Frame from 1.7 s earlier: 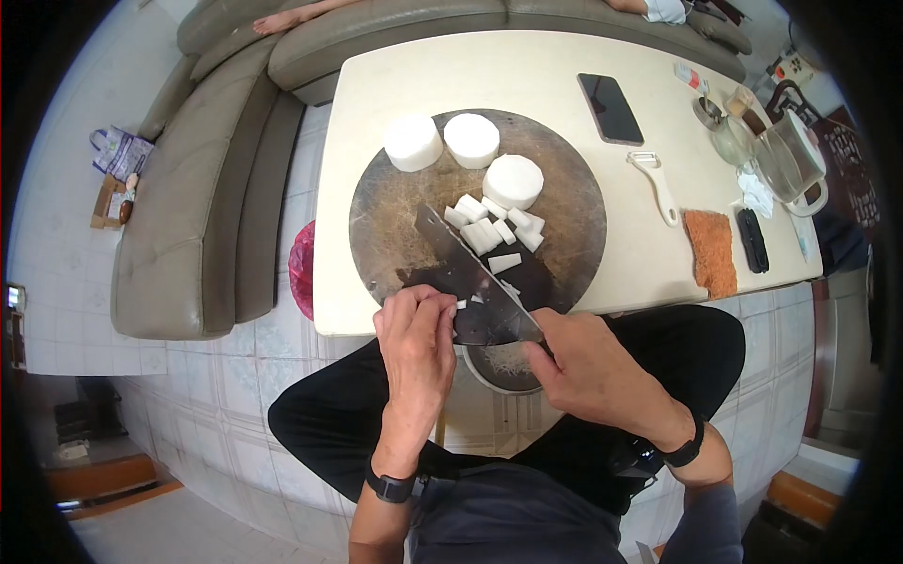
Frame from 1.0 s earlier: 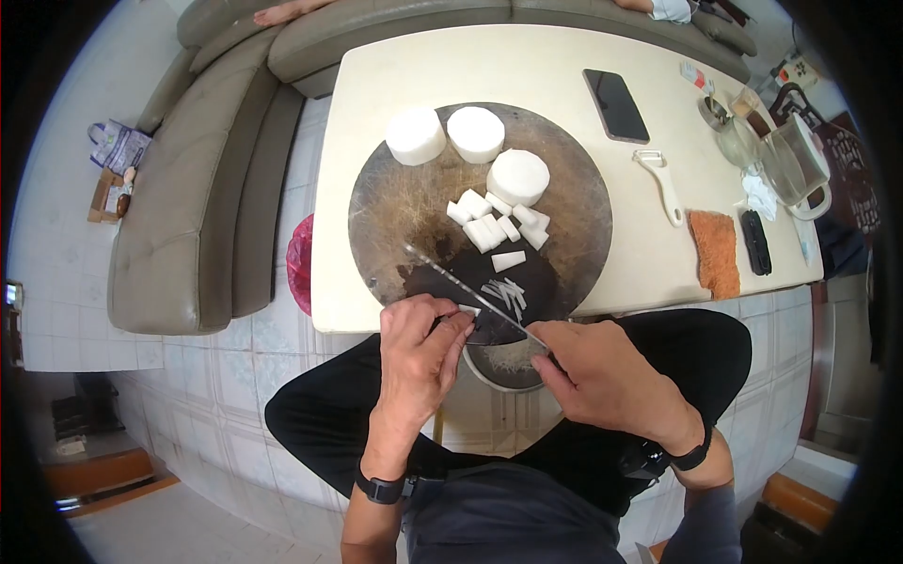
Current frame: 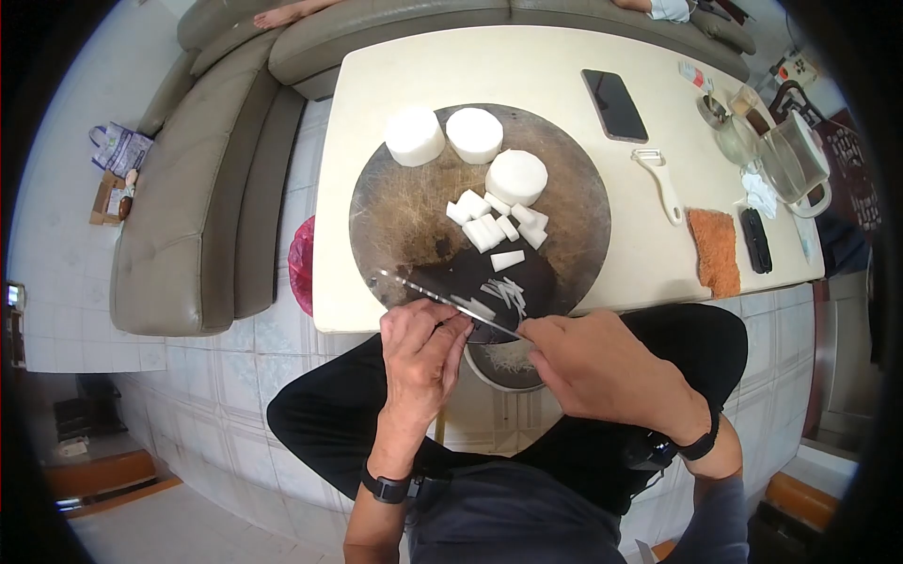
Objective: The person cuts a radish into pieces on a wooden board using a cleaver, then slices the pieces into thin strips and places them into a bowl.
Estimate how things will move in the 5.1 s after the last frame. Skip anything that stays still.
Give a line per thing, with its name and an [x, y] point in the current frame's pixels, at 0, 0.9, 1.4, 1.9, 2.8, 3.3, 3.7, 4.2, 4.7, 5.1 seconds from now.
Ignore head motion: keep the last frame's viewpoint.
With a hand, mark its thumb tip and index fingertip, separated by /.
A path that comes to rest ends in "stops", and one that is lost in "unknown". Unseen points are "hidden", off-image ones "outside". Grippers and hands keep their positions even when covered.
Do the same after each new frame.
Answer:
steel cleaver with black handle: [460, 309] [482, 300] [473, 318] [468, 323] [443, 312] [434, 310] [488, 285] [511, 312] [609, 366] [561, 362]
small white radish piece: [466, 317] [449, 323] [452, 326] [452, 321] [448, 324] hidden hidden hidden hidden hidden
left hand: [465, 332]/[462, 320] [450, 337]/[446, 324] [447, 338]/[448, 326] [449, 334]/[447, 324] [449, 343]/[447, 331] [446, 344]/[446, 331] [392, 326]/[423, 300] [430, 316]/[476, 284] [431, 358]/[455, 352] [452, 343]/[476, 341]
right hand: [541, 361]/[546, 351] [531, 365]/[543, 353] [526, 379]/[536, 365] [521, 385]/[530, 369] [507, 390]/[508, 372] [491, 378]/[500, 366] [536, 359]/[542, 374] [535, 382]/[533, 402] [627, 422]/[632, 413] [594, 420]/[597, 404]

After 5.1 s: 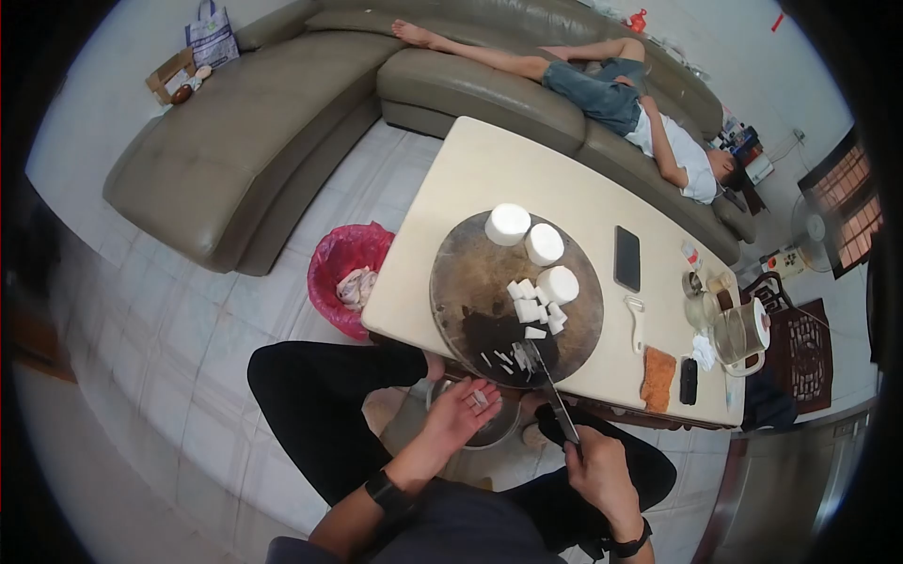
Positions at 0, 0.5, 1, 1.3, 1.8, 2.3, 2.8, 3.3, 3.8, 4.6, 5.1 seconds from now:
steel cleaver with black handle: [557, 406] [547, 416] [531, 432] [545, 410] [550, 399] [600, 387] [646, 354] [653, 360] stops
bunch of thin radish strips: [519, 358] [485, 392] [476, 389] [473, 401] [503, 433] [480, 427] hidden hidden hidden hidden hidden
left hand: [467, 377]/[482, 382] [469, 373]/[483, 380] [462, 369]/[475, 373] [469, 387]/[476, 383] [510, 420]/[522, 407] [491, 413]/[498, 409] [467, 406]/[470, 400] [465, 409]/[461, 400] stops
right hand: [569, 448]/[573, 438] [567, 463]/[565, 449] [554, 463]/[549, 446] [556, 462]/[555, 467] [553, 446]/[546, 455] [597, 437]/[592, 447] [644, 398]/[636, 406] [648, 408]/[640, 416] [648, 411]/[638, 421] stops

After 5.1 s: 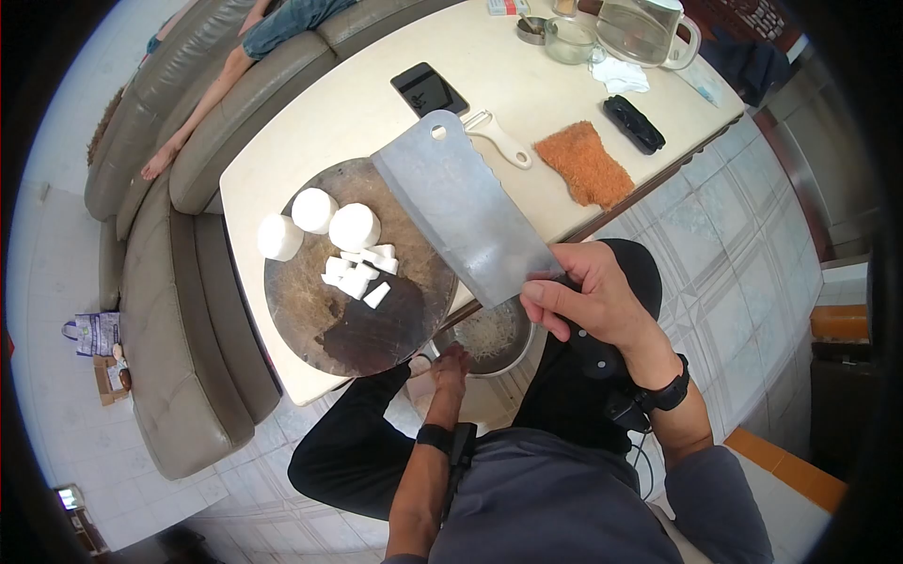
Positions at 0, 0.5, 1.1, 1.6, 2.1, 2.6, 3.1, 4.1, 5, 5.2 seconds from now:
steel cleaver with black handle: [473, 220] [473, 218] [473, 220] [480, 221] [509, 272] [489, 314] [485, 325] [495, 319] [473, 329] [470, 332]
white radish slab: [377, 295] [377, 295] [377, 295] [377, 295] [378, 292] [372, 293] [368, 298] [371, 301] [378, 313] [382, 331]
left hand: [458, 348]/[456, 343] [461, 351]/[458, 349] [462, 350]/[458, 338] [389, 332]/[380, 317] [381, 304]/[373, 290] [379, 304]/[376, 296] [376, 312]/[371, 303] [377, 314]/[375, 300] [380, 322]/[369, 305] [382, 345]/[376, 321]
right hand: [529, 290]/[538, 307] [530, 289]/[537, 305] [526, 290]/[532, 304] [530, 291]/[536, 305] [547, 332]/[552, 343] [521, 363]/[523, 374] [521, 371]/[511, 376] [557, 333]/[538, 370] [522, 354]/[501, 382] [514, 364]/[504, 374]

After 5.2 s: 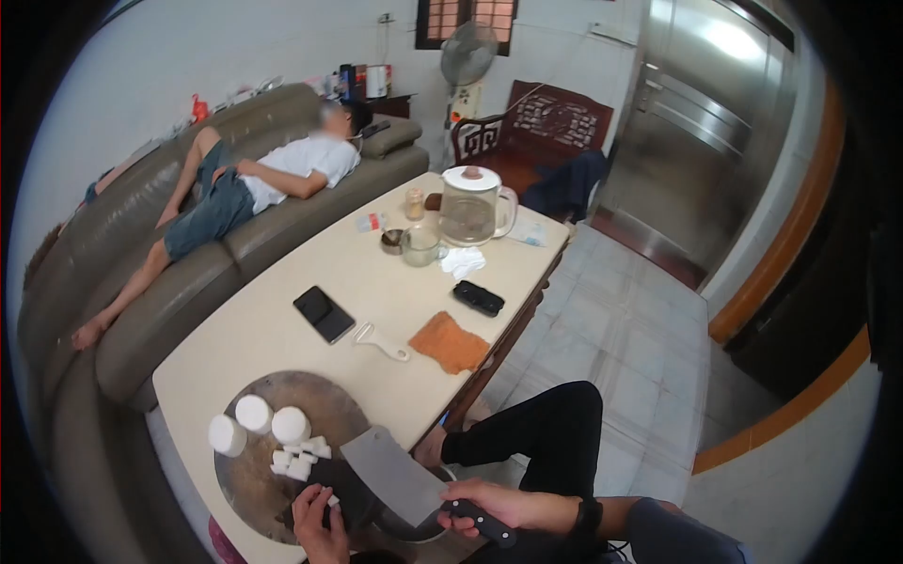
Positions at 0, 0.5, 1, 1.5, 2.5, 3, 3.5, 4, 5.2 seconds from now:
steel cleaver with black handle: [401, 481] [403, 486] [369, 510] [359, 506] [336, 500] [342, 506] [325, 495] [335, 505] [318, 504]
white radish slab: [332, 501] [339, 499] [340, 499] [342, 500] hidden hidden [348, 512] hidden hidden
left hand: [336, 510]/[326, 491] [350, 507]/[342, 503] [347, 525]/[343, 512] [348, 526]/[345, 520] [347, 517]/[343, 511] [345, 525]/[343, 510] [348, 518]/[343, 507] [344, 522]/[344, 517] [345, 520]/[342, 514]
right hand: [442, 492]/[438, 504] [445, 514]/[427, 504] [445, 522]/[422, 502] [431, 517]/[418, 501] [403, 515]/[395, 502] [416, 521]/[406, 504] [388, 515]/[377, 501] [403, 518]/[395, 505] [387, 525]/[374, 507]

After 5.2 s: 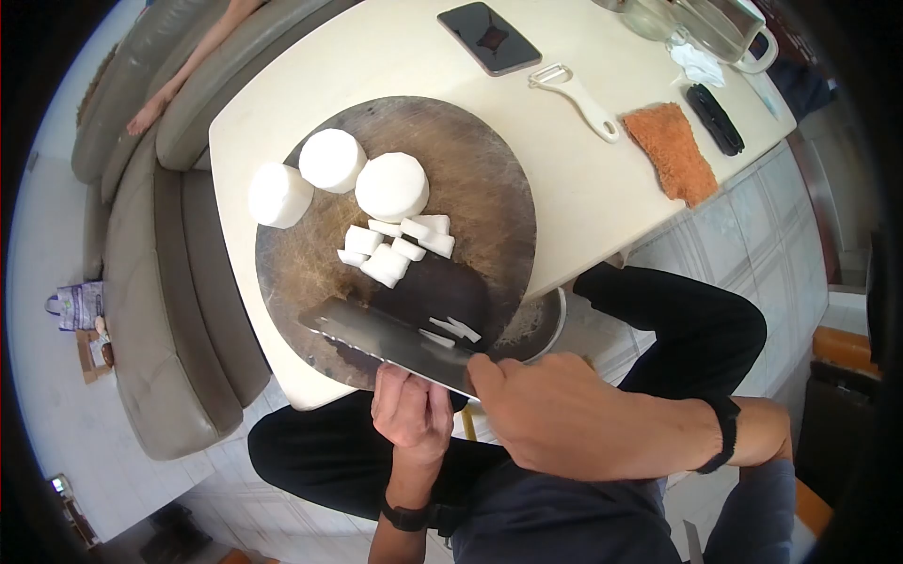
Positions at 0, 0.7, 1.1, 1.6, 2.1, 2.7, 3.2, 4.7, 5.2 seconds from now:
steel cleaver with black handle: [401, 350] [424, 367] [396, 353] [423, 330] [423, 323] [398, 310] [476, 269] [551, 378] [497, 355]
white radish slab: hidden hidden hidden [437, 346] [432, 350] [406, 352] [384, 354] hidden hidden
left hand: [432, 368]/[432, 362] [434, 368]/[432, 360] [431, 369]/[431, 360] [440, 359]/[437, 354] [435, 368]/[430, 362] [359, 347]/[387, 308] [380, 358]/[378, 332] [470, 365]/[464, 348] [470, 365]/[465, 350]
right hand: [502, 419]/[496, 385] [524, 428]/[509, 386] [494, 420]/[487, 388] [508, 403]/[513, 378] [503, 397]/[505, 373] [475, 382]/[483, 406] [538, 350]/[532, 381] [620, 436]/[608, 405] [583, 427]/[593, 406]

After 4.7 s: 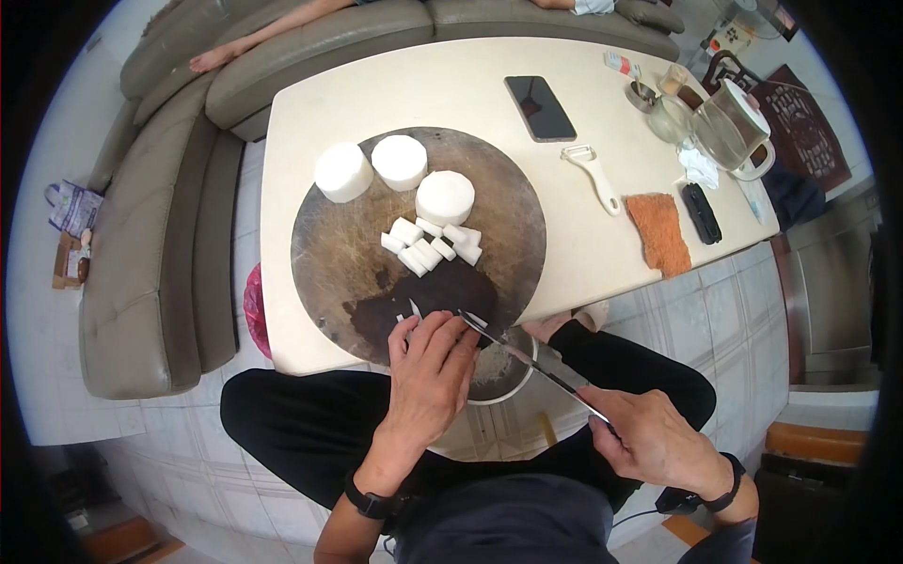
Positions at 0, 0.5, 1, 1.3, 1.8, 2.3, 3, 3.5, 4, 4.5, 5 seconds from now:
steel cleaver with black handle: [542, 371] [502, 344] [536, 366] [529, 360] [509, 331] [511, 348] [461, 328] [521, 359] [515, 375] [496, 376] [484, 350]
white radish slab: hidden hidden hidden hidden [456, 323] [457, 321] [458, 331] [459, 338] [454, 346] hidden hidden
left hand: [469, 358]/[472, 337] [469, 358]/[472, 339] [468, 355]/[474, 334] [469, 356]/[475, 335] [463, 360]/[463, 337] [464, 360]/[465, 333] [463, 361]/[462, 335] [456, 364]/[458, 350] [454, 367]/[453, 355] [452, 372]/[450, 360] [458, 365]/[461, 345]
right hand: [594, 428]/[586, 400] [563, 418]/[573, 399] [591, 429]/[585, 402] [582, 425]/[573, 397] [561, 398]/[568, 389] [564, 417]/[562, 394] [524, 404]/[531, 388] [576, 426]/[575, 405] [590, 441]/[591, 423] [572, 448]/[577, 426] [547, 420]/[554, 407]

